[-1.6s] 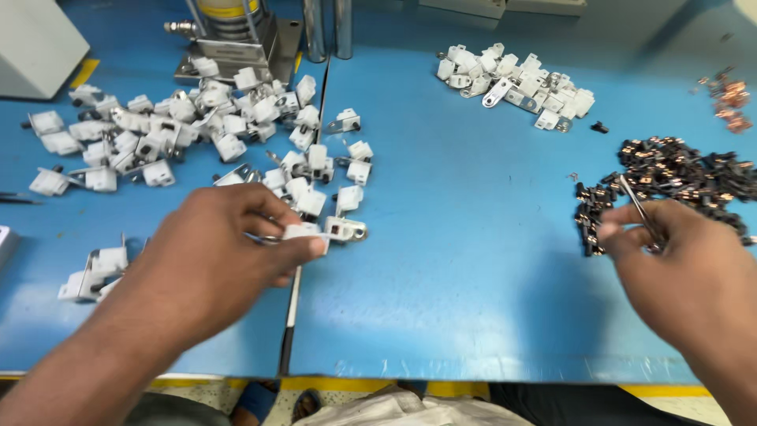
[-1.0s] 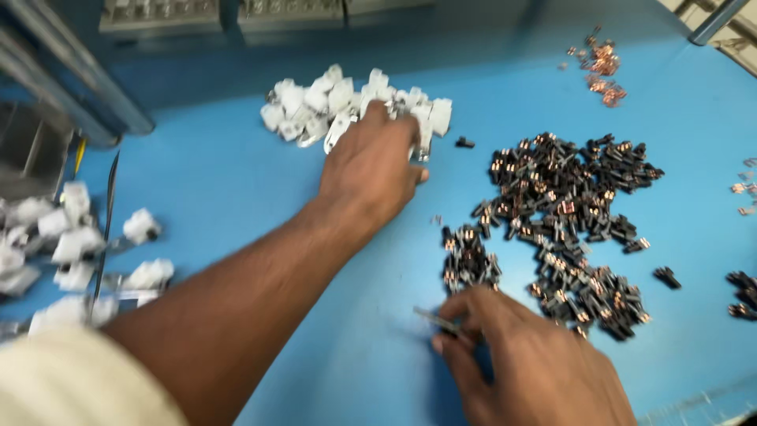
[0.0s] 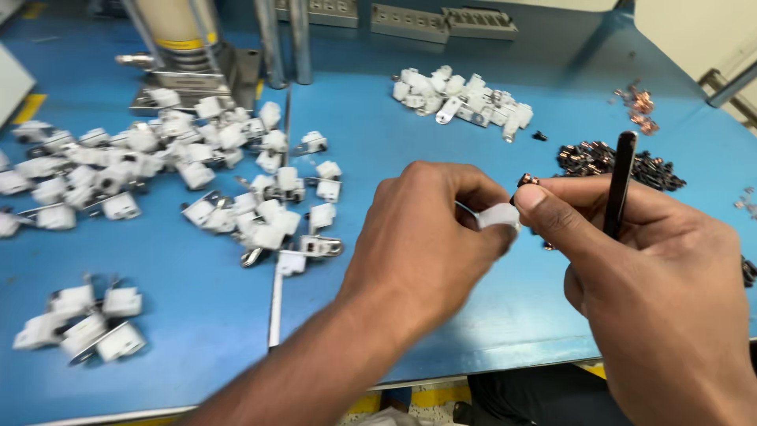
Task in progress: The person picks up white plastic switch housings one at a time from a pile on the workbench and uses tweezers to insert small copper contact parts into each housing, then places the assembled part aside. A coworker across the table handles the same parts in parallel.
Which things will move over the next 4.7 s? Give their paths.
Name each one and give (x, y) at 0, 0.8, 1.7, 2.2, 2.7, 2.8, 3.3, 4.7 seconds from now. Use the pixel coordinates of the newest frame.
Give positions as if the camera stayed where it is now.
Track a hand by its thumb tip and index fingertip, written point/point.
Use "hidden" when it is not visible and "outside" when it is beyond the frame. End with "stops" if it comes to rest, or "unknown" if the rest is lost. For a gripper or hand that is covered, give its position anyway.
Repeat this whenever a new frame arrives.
metal tweezers: (619, 183) (583, 147) (529, 115) (561, 200) (550, 200) (542, 202) (598, 141) (551, 108)
white switch housing: (498, 217) (484, 222) (331, 250) (349, 216) stops
white switch housing: hidden hidden (517, 129) (438, 246) (438, 257) (451, 249) (513, 194) (444, 237)
black and copper contact part: (525, 182) (493, 212) hidden hidden hidden hidden hidden hidden
black and copper contact part: hidden hidden hidden hidden hidden hidden (526, 177) (465, 209)
left hand: (498, 229)/(490, 214) (502, 238)/(490, 224) (343, 261)/(330, 236) (472, 264)/(464, 260) (470, 278)/(444, 278) (480, 274)/(456, 273) (523, 219)/(497, 219) (479, 245)/(462, 226)
right hand: (548, 215)/(549, 214) (659, 55)/(627, 48) (516, 128)/(525, 129) (531, 232)/(545, 238) (536, 232)/(555, 237) (534, 234)/(547, 233) (541, 191)/(541, 187) (581, 22)/(499, 37)

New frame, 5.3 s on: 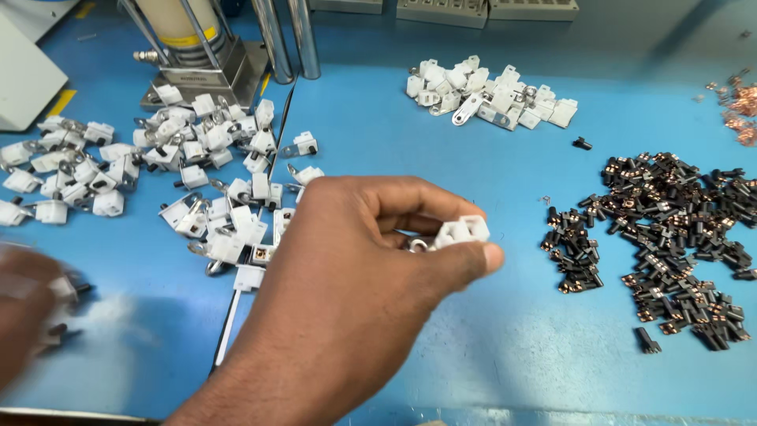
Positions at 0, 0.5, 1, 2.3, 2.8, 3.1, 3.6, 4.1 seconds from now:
metal tweezers: hidden hidden (555, 263) outside (583, 174) (521, 200) (501, 171) hidden
white switch housing: (459, 233) (266, 225) hidden (258, 232) hidden hidden hidden hidden
white switch housing: hidden hidden hidden (536, 196) (354, 274) (326, 307) (364, 272) (278, 274)
black and copper contact part: (300, 237) (270, 226) hidden hidden hidden hidden hidden hidden
black and copper contact part: hidden hidden hidden (601, 154) (489, 224) (404, 277) hidden hidden
left hand: (491, 256)/(471, 242) (296, 240)/(286, 199) (538, 141)/(535, 108) (554, 209)/(540, 189) (424, 269)/(417, 236) (389, 315)/(389, 289) (421, 301)/(424, 260) (312, 292)/(298, 288)
right hand: (686, 105)/(628, 116) (546, 174)/(552, 157) (549, 279)/(556, 271) (643, 171)/(636, 160) (463, 216)/(474, 214) (495, 227)/(481, 233) (543, 45)/(474, 52) (579, 91)/(580, 81)

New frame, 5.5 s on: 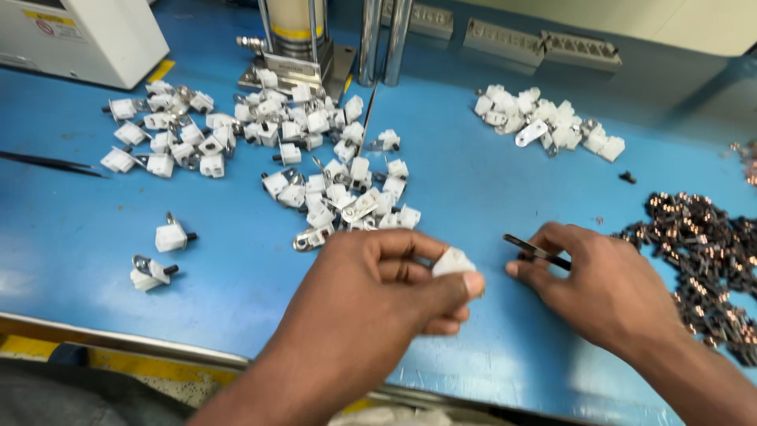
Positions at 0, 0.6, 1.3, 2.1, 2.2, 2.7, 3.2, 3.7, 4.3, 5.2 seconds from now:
metal tweezers: (538, 252) (556, 247) (591, 258) (614, 229) (527, 244) (414, 265) (555, 264) (561, 265) (629, 256) (725, 204)
white switch housing: (453, 264) (409, 276) (476, 287) (499, 286) (464, 261) (255, 203) stops
white switch housing: hidden hidden hidden hidden hidden hidden (485, 117) (496, 121) (506, 162) (533, 260)
black and copper contact part: hidden hidden (476, 283) (496, 277) hidden hidden hidden hidden hidden hidden
black and copper contact part: hidden hidden hidden hidden hidden (409, 279) hidden hidden hidden (540, 254)
left hand: (479, 279)/(469, 283) (428, 286)/(420, 284) (500, 310)/(498, 293) (527, 302)/(518, 303) (483, 272)/(476, 278) (309, 193)/(290, 161) (489, 130)/(487, 109) (496, 137)/(495, 111) (524, 184)/(505, 159) (576, 323)/(508, 283)
right hand: (519, 266)/(547, 260) (529, 267)/(538, 263) (545, 177)/(527, 186) (622, 164)/(593, 133) (631, 168)/(615, 145) (426, 298)/(434, 279) (509, 280)/(519, 277) (523, 288)/(540, 298) (557, 269)/(562, 273) outside/(754, 85)

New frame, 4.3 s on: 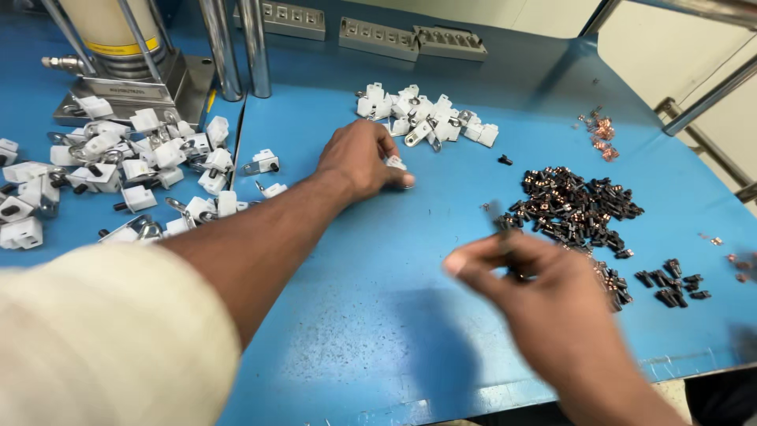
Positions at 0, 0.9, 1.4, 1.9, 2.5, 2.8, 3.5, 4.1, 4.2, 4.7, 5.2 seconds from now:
metal tweezers: (506, 240) (545, 202) (519, 152) (501, 116) (510, 237) (518, 221) (457, 241) (491, 212) (484, 220) (513, 177) (520, 149)
white switch housing: (395, 163) (400, 283) (455, 211) (352, 236) hidden hidden hidden hidden hidden hidden hidden
white switch housing: hidden hidden hidden hidden (401, 288) (366, 312) (366, 291) (360, 289) (364, 295) (382, 290) (341, 281)
black and copper contact part: hidden hidden hidden hidden hidden hidden hidden (397, 266) (382, 290) (403, 286) hidden
left hand: (416, 182)/(394, 159) (444, 342)/(383, 310) (496, 250)/(444, 245) (388, 245)/(355, 247) (442, 286)/(427, 296) (404, 325)/(390, 330) (401, 313)/(385, 302) (396, 314)/(379, 305) (392, 328)/(377, 306) (421, 329)/(405, 303) (374, 283)/(357, 279)
right hand: (449, 265)/(457, 266) (583, 99)/(543, 92) (555, 54)/(488, 84) (470, 118)/(464, 119) (460, 274)/(456, 244) (515, 259)/(525, 253) (437, 288)/(450, 272) (418, 286)/(439, 254) (427, 285)/(444, 258) (546, 141)/(525, 126) (479, 144)/(467, 140)

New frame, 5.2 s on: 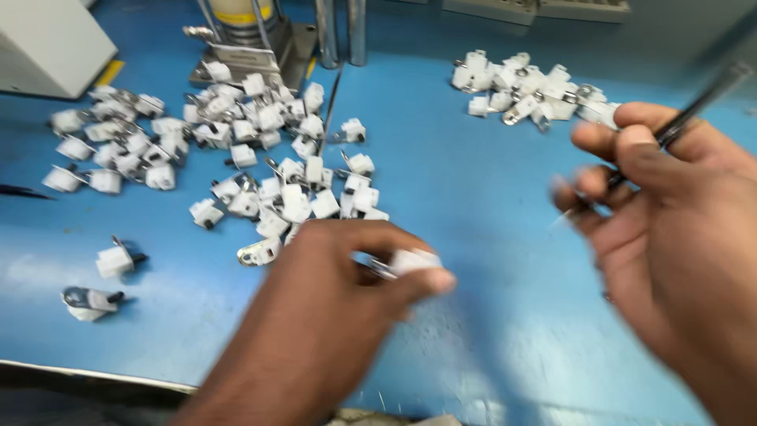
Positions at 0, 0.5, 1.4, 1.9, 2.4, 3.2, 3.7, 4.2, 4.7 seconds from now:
metal tweezers: (662, 136) (512, 72) (648, 173) (533, 232) (575, 168) (594, 168) (601, 99) (534, 86) (553, 153)
white switch housing: (479, 105) (476, 110) (460, 274) (456, 246) (425, 240) (457, 258) (479, 211) (282, 174) hidden
white switch housing: hidden hidden hidden hidden hidden hidden hidden (531, 112) (473, 178)
black and copper contact part: hidden hidden hidden hidden (474, 205) (484, 250) (359, 197) (288, 167) hidden
left hand: (444, 271)/(426, 263) (432, 164)/(407, 128) (483, 306)/(472, 292) (493, 264)/(472, 252) (456, 248)/(448, 237) (485, 294)/(471, 266) (496, 238)/(478, 219) (322, 181)/(302, 146) (469, 187)/(466, 213)
right hand: (601, 126)/(585, 121) (487, 116)/(492, 133) (585, 222)/(595, 211) (513, 252)/(517, 242) (474, 223)/(494, 202) (672, 108)/(617, 100) (559, 85)/(533, 93) (520, 128)/(552, 110) (493, 193)/(497, 182)

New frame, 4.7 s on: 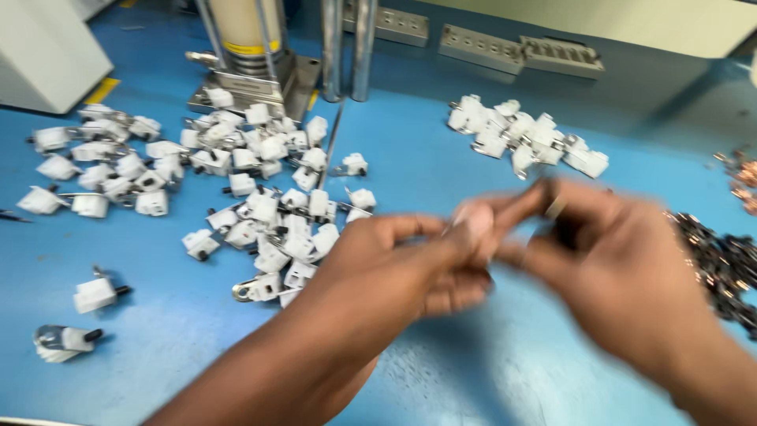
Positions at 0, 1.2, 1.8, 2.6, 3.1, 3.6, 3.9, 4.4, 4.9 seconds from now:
metal tweezers: (551, 204) hidden (668, 301) (602, 216) (610, 206) (606, 302) (649, 278) (683, 128) (626, 231)
white switch housing: (475, 222) (697, 283) (485, 330) (493, 260) (500, 254) (485, 301) (475, 330) (539, 223) (472, 270)
black and copper contact part: hidden (735, 248) (510, 327) (517, 257) (524, 252) (538, 241) (548, 234) (565, 220) (495, 266)
left hand: (475, 234)/(466, 255) (752, 321)/(702, 288) (531, 373)/(506, 341) (538, 284)/(513, 257) (540, 283)/(517, 257) (523, 353)/(507, 309) (527, 359)/(522, 315) (581, 251)/(564, 229) (512, 293)/(485, 260)
right hand: (494, 238)/(496, 227) (716, 249)/(703, 238) (656, 245)/(628, 233) (693, 169)/(608, 167) (705, 132)/(608, 131) unknown

